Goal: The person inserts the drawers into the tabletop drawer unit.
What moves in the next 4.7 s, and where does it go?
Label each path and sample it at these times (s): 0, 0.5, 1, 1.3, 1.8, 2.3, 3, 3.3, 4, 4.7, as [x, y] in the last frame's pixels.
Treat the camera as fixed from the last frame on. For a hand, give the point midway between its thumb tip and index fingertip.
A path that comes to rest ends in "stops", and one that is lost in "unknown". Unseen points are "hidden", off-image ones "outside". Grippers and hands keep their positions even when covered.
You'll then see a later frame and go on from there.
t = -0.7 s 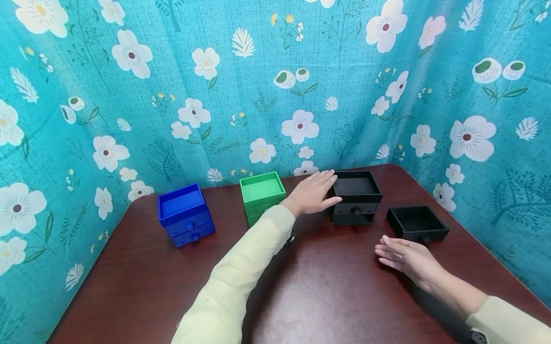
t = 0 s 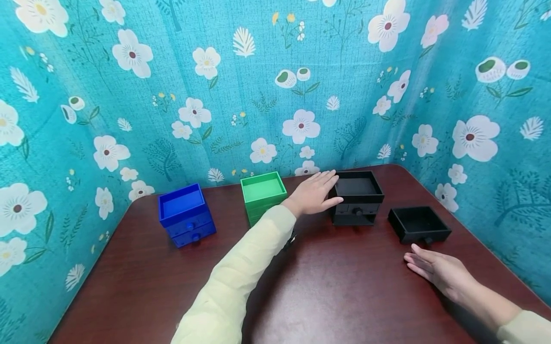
small black plastic drawer: [419, 225] [419, 225] [419, 225] [419, 225] [420, 225] [419, 223] [410, 231] [405, 234] [380, 236] [366, 235]
right hand: [419, 248] [437, 240] [430, 241] [431, 240] [433, 241] [429, 240] [420, 250] [414, 255] [389, 256] [375, 253]

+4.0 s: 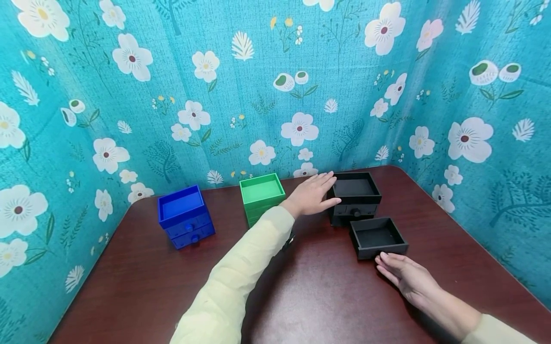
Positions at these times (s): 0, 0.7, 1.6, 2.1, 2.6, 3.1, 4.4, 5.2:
small black plastic drawer: [378, 237] [364, 236] [360, 233] [358, 233] [358, 231] [357, 229] [354, 221] [353, 219]
right hand: [387, 257] [372, 254] [366, 251] [364, 250] [364, 247] [364, 243] [360, 228] [357, 223]

